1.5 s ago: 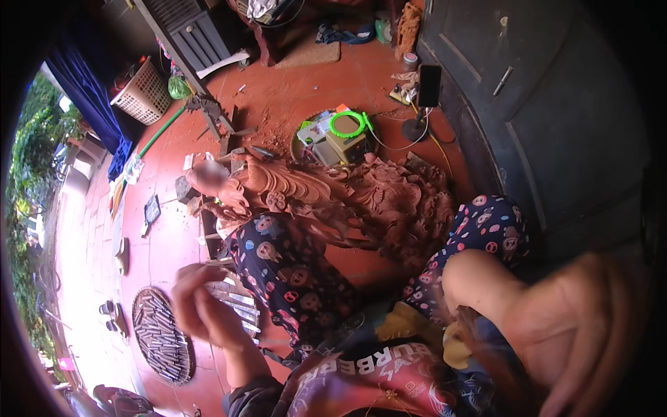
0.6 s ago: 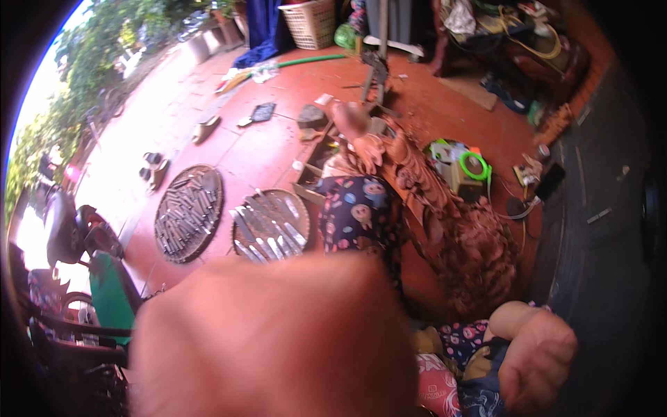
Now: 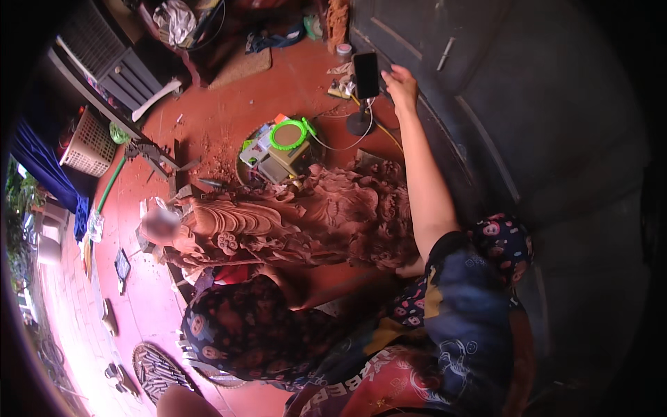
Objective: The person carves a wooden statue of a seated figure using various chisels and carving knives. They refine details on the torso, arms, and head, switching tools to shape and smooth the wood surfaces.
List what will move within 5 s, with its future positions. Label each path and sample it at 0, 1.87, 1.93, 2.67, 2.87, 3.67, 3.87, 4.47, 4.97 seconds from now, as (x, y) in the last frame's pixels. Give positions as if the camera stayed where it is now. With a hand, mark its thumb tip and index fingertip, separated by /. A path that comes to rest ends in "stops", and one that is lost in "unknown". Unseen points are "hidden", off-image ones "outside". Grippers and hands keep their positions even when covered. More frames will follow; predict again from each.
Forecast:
long flat steel chisel: hidden hidden hidden hidden hidden (236, 355) (235, 361) (203, 163) (213, 179)
left hand: (235, 370)/(219, 370) (227, 317)/(210, 303) (225, 327)/(212, 314) (246, 360)/(247, 357) (245, 356)/(249, 357) (245, 341)/(246, 346) (230, 352)/(235, 354) (239, 257)/(231, 228) (250, 223)/(227, 186)

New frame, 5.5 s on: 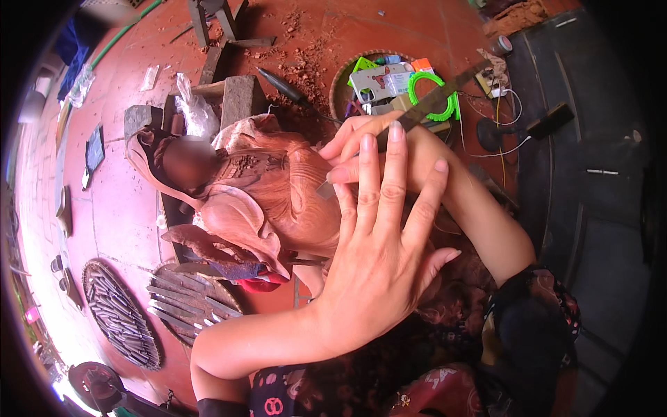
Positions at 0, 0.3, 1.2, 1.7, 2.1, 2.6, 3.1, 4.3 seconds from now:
long flat steel chisel: (406, 121) (410, 114) (402, 103) (394, 99) (406, 115) (401, 106) (414, 114) (448, 189)
left hand: (444, 258)/(446, 167) (442, 255)/(441, 166) (448, 245)/(438, 146) (448, 244)/(431, 142) (453, 254)/(435, 144) (452, 248)/(432, 139) (448, 258)/(430, 155) (435, 345)/(477, 281)
right hand: (339, 185)/(337, 171) (341, 181)/(341, 173) (336, 175)/(331, 166) (336, 165)/(334, 162) (333, 159)/(331, 154) (329, 157)/(335, 157) (337, 159)/(328, 154) (371, 195)/(370, 194)

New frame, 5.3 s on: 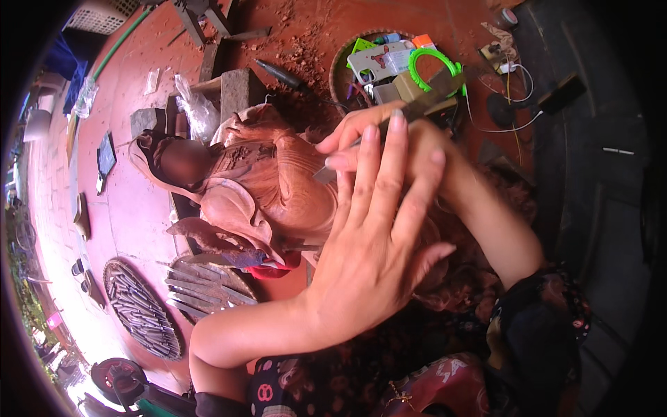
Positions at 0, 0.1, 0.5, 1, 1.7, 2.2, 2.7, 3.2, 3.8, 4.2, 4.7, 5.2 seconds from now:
long flat steel chisel: (401, 117) (408, 137) (387, 101) (403, 121) (388, 95) (379, 99) (385, 97) (477, 132) (435, 160) (427, 132) (397, 131) (410, 137)
left hand: (435, 247)/(438, 151) (435, 260)/(434, 165) (430, 237)/(428, 145) (428, 256)/(441, 167) (425, 231)/(434, 142) (437, 251)/(423, 148) (438, 247)/(420, 137) (374, 263)/(326, 166) (434, 295)/(447, 207) (440, 274)/(441, 177) (433, 279)/(427, 172) (433, 276)/(424, 166)
right hand: (336, 180)/(333, 161) (330, 179)/(328, 162) (328, 166)/(329, 160) (324, 171)/(328, 157) (325, 165)/(325, 153) (316, 167)/(326, 154) (315, 161)/(319, 150) (396, 126)/(407, 138) (340, 185)/(341, 174) (332, 186)/(338, 166) (321, 179)/(317, 159) (333, 178)/(324, 165)

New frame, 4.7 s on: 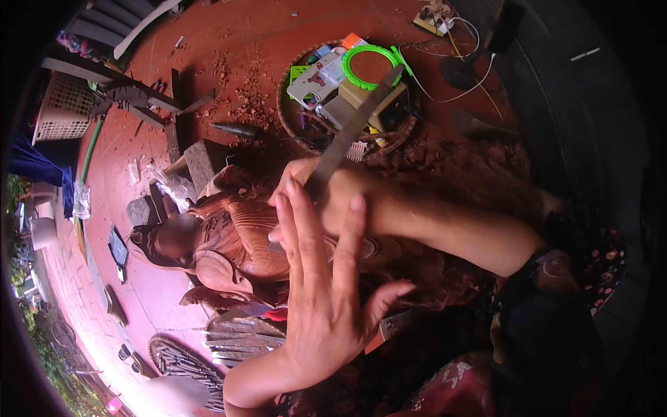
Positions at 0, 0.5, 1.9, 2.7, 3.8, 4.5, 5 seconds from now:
long flat steel chisel: (336, 152) (349, 153) (382, 122) (403, 201) (369, 186) (364, 159) (386, 155)
left hand: (418, 281)/(362, 186) (418, 278)/(357, 181) (408, 299)/(371, 207) (431, 317)/(437, 242) (306, 225)/(298, 203) (297, 204)/(290, 197) (299, 196)/(278, 161)
right hand: (290, 218)/(284, 200) (298, 214)/(289, 205) (311, 180)/(315, 177) (327, 231)/(342, 211) (316, 222)/(305, 208) (308, 210)/(311, 208) (338, 179)/(344, 177)

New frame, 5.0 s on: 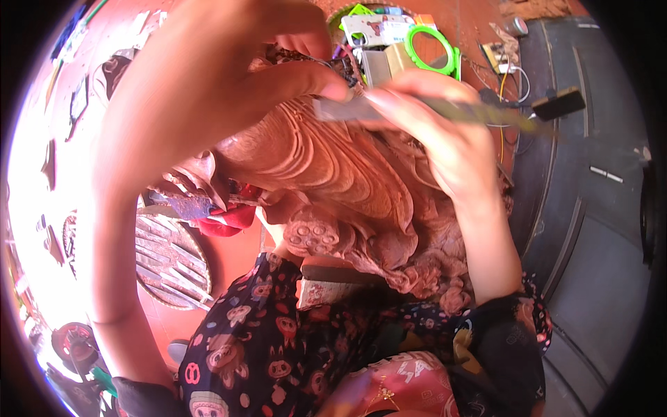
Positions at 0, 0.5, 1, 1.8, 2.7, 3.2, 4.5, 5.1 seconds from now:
long flat steel chisel: (436, 108) (399, 216) (368, 212) (399, 166) (449, 135) (403, 235) (384, 208) (390, 214)
left hand: (310, 98)/(303, 51) (259, 238)/(228, 194) (282, 180)/(308, 94) (290, 143)/(290, 97) (310, 117)/(309, 77) (276, 302)/(250, 204) (309, 272)/(309, 160) (325, 292)/(326, 185)
right hand: (372, 100)/(372, 105) (334, 216)/(337, 206) (317, 199)/(316, 200) (328, 165)/(324, 169) (382, 134)/(364, 143) (350, 223)/(351, 207) (327, 202)/(321, 192) (346, 211)/(338, 206)

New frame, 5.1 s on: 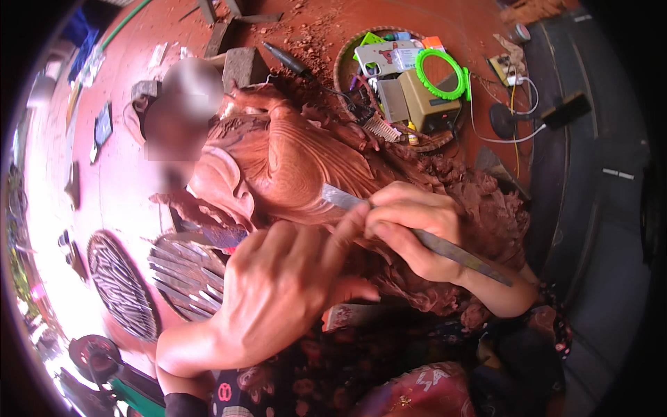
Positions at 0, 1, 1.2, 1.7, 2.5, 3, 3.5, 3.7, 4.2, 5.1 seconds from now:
long flat steel chisel: (417, 236) (401, 217) (401, 212) (426, 179) (421, 166) (423, 172) (430, 145) (443, 137) (434, 137) (471, 151)
left hand: (360, 305)/(364, 212) (325, 267)/(328, 260) (324, 266)/(327, 260) (322, 265)/(325, 259) (324, 264)/(325, 256) (322, 264)/(323, 256) (320, 264)/(323, 254) (321, 263)/(325, 254) (318, 269)/(322, 260) (337, 315)/(341, 220)
right hand: (380, 234)/(373, 230) (334, 202)/(331, 193) (327, 204)/(324, 193) (337, 194)/(337, 187) (342, 192)/(340, 182) (340, 193)/(338, 182) (335, 173)/(336, 173) (339, 162)/(346, 156) (327, 176)/(337, 172) (398, 144)/(406, 142)

